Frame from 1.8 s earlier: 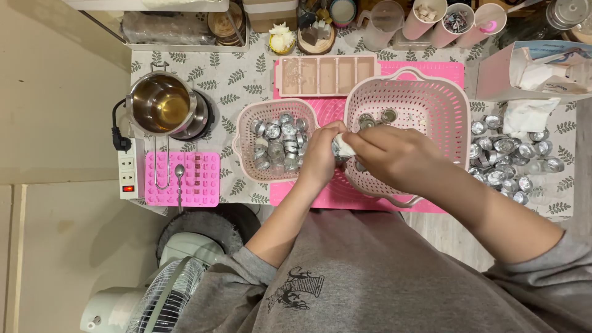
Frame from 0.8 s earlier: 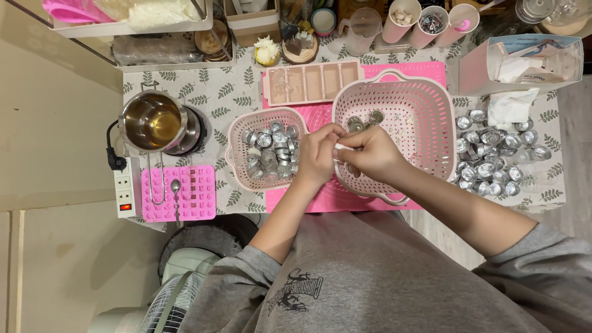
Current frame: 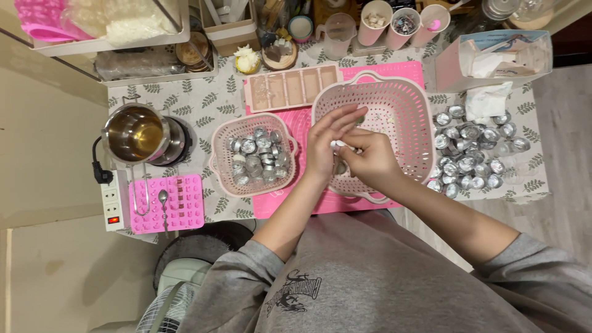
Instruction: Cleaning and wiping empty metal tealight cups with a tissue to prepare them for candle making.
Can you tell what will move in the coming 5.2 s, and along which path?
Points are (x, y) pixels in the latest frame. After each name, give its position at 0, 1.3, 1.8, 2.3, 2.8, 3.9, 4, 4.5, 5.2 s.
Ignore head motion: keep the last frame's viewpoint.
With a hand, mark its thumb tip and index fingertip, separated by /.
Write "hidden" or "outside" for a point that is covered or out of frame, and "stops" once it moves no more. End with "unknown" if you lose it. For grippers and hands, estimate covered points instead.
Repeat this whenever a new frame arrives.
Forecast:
crumpled white tissue: (339, 144) (463, 126) (452, 137) (462, 130) (441, 144) (427, 148) (428, 145) (456, 132) (440, 137)
silver metal tealight cup: (334, 148) (448, 129) hidden hidden hidden hidden hidden hidden (448, 137)
left hand: (338, 132)/(353, 108) (456, 113)/(467, 85) (485, 113)/(505, 103) (464, 98)/(463, 104) (452, 128)/(471, 128) (444, 133)/(470, 123) (443, 130)/(470, 122) (452, 104)/(458, 109) (436, 123)/(451, 121)
right hand: (341, 148)/(336, 140) (465, 131)/(459, 121) (460, 133)/(458, 139) (464, 136)/(452, 133) (446, 139)/(442, 137) (436, 141)/(438, 140) (437, 140)/(435, 141) (459, 132)/(449, 126) (445, 135)/(437, 136)

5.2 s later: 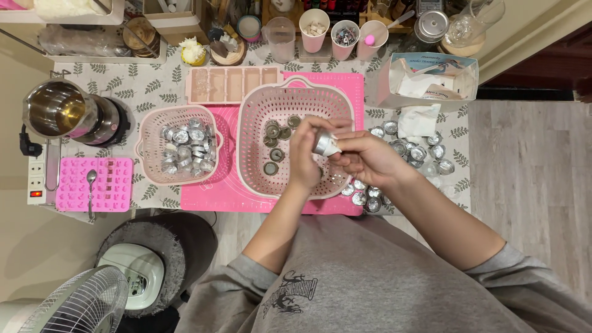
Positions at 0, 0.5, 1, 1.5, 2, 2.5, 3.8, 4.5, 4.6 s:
crumpled white tissue: (333, 145) (323, 142) (330, 124) (318, 137) (335, 121) (400, 122) (382, 143) (362, 125) (359, 126)
silver metal tealight cup: (322, 143) (316, 140) (289, 142) (290, 140) (296, 141) (341, 145) (373, 143) (358, 131) (355, 132)
left hand: (305, 129)/(330, 130) (308, 128)/(318, 128) (271, 124)/(295, 131) (275, 121)/(297, 130) (282, 119)/(305, 134) (317, 119)/(351, 135) (356, 119)/(382, 120) (349, 102)/(374, 80) (350, 102)/(374, 81)
right hand: (338, 143)/(331, 143) (329, 141)/(327, 146) (336, 124)/(330, 119) (331, 136)/(321, 128) (345, 123)/(340, 111) (412, 125)/(402, 122) (391, 159)/(388, 136) (371, 134)/(367, 116) (367, 135)/(363, 117)

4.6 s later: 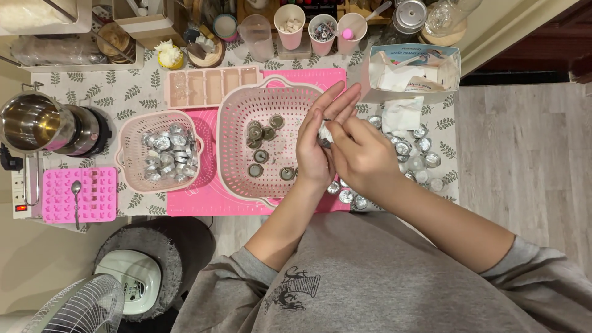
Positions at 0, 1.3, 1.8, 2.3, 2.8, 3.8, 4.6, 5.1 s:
crumpled white tissue: (326, 132) (361, 136) (334, 152) (350, 146) (331, 139) (322, 156) (325, 162) (327, 150)
silver metal tealight cup: (324, 137) (319, 146) (313, 150) (311, 146) (318, 147) (311, 155) (308, 156) (307, 156)
left hand: (316, 108)/(340, 83) (296, 115)/(334, 90) (298, 117)/(334, 93) (293, 115)/(325, 92) (302, 115)/(334, 91) (310, 132)/(333, 96) (318, 137)/(343, 115) (300, 134)/(330, 120)
right hand: (335, 140)/(328, 122) (366, 134)/(355, 126) (346, 159)/(337, 131) (366, 152)/(347, 128) (333, 147)/(333, 126) (316, 153)/(316, 147) (332, 160)/(323, 164) (342, 146)/(336, 156)

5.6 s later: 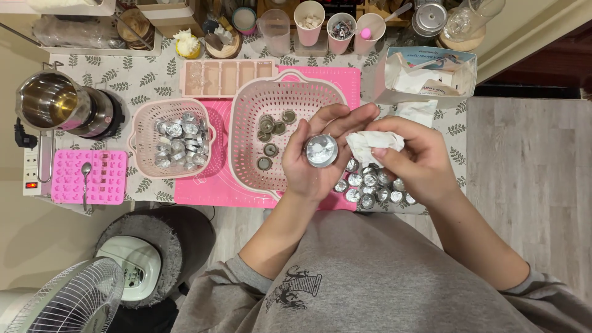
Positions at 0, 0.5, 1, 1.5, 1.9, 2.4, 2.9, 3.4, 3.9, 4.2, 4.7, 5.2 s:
crumpled white tissue: (372, 145) (372, 148) (342, 153) (338, 158) (341, 149) (342, 147) (335, 155) (346, 133) (339, 153) (354, 135) (354, 151) (364, 155)
silver metal tealight cup: (321, 151) (319, 143) (325, 150) (327, 150) (329, 152) (330, 155) (331, 146) (332, 137) (337, 136) (339, 136) (341, 145) (343, 155)
left hand: (302, 118)/(343, 112) (298, 118)/(329, 110) (295, 116)/(333, 122) (321, 113)/(356, 114) (334, 122)/(351, 111) (334, 125)/(351, 107) (331, 123)/(352, 114) (308, 120)/(334, 100) (321, 112)/(362, 107) (308, 106)/(337, 81) (343, 122)/(374, 111) (316, 111)/(363, 98)
right hand: (376, 150)/(369, 136) (376, 155)/(371, 133) (343, 159)/(344, 141) (343, 173)/(339, 145) (339, 154)/(344, 136) (339, 152)/(338, 137) (336, 163)/(325, 150) (345, 137)/(343, 148) (337, 158)/(324, 145) (354, 138)/(345, 141) (347, 161)/(349, 170) (362, 162)/(352, 149)

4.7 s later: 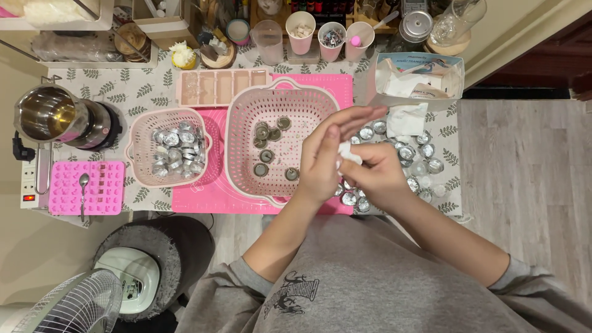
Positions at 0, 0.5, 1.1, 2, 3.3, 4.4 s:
crumpled white tissue: (348, 154) (357, 157) (359, 170) (401, 184) hidden (269, 139)
silver metal tealight cup: (335, 148) (337, 158) (337, 161) (353, 162) hidden hidden
left hand: (334, 126)/(364, 115) (307, 116)/(352, 102) (326, 131)/(343, 148) (328, 121)/(366, 146) (316, 138)/(322, 142) (272, 146)/(263, 129)
right hand: (341, 164)/(343, 173) (355, 165)/(345, 152) (362, 175)/(351, 160) (375, 179)/(373, 180) (413, 160)/(418, 162) (291, 152)/(282, 130)

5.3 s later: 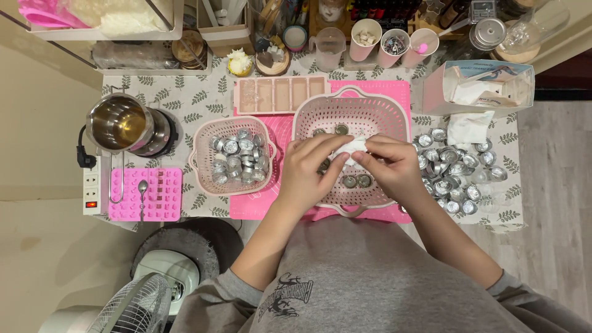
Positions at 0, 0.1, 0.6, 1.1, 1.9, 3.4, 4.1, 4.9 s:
crumpled white tissue: (352, 149) (353, 149) (352, 137) (363, 154) (291, 163) (265, 159) (293, 153) (370, 141)
left hand: (345, 156)/(348, 138) (349, 156)/(351, 139) (353, 148)/(343, 143) (349, 161)/(343, 143) (281, 164)/(288, 168) (257, 169)/(246, 150) (281, 163)/(280, 144) (340, 141)/(337, 139)
right hand: (356, 157)/(356, 148) (360, 158)/(357, 146) (356, 157)/(359, 127) (363, 155)/(360, 143) (292, 167)/(286, 157) (272, 167)/(273, 147) (299, 158)/(298, 145) (371, 145)/(371, 131)

